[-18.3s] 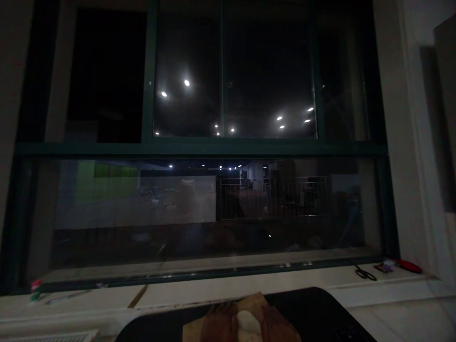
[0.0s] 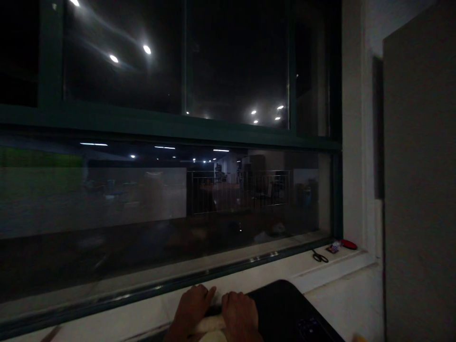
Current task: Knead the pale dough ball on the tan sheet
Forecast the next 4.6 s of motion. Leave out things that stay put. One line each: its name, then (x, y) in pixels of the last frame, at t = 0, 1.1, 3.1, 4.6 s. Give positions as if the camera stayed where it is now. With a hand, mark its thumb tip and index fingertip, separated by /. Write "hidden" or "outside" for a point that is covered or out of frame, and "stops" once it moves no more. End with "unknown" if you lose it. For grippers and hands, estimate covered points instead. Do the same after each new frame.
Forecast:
pale dough: (212, 334) outside outside outside
wooden rolling pin: (212, 323) outside outside outside
left hand: (211, 288)/(207, 301) outside (192, 329)/(198, 307) outside

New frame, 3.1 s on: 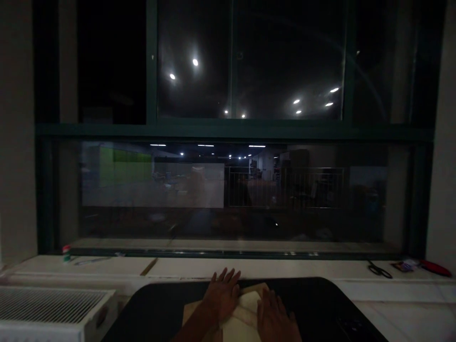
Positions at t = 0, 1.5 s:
pale dough: (244, 318) (245, 335)
wooden rolling pin: (246, 315) outside
left hand: (238, 286)/(241, 273) outside/(230, 329)
right hand: (263, 308)/(261, 291) (273, 328)/(264, 326)

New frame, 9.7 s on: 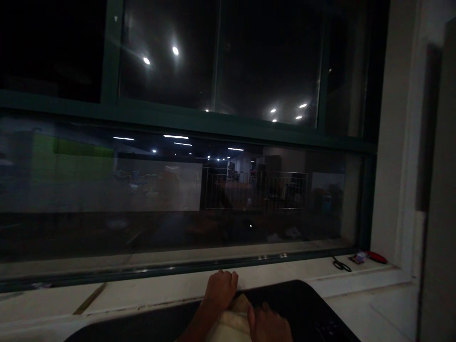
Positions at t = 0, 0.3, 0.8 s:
wooden rolling pin: (235, 320) (241, 319) (240, 309)
left hand: (233, 281)/(234, 286) (235, 285)/(232, 297) unknown
right hand: (255, 307)/(255, 320) (256, 306)/(253, 312) (258, 292)/(253, 296)

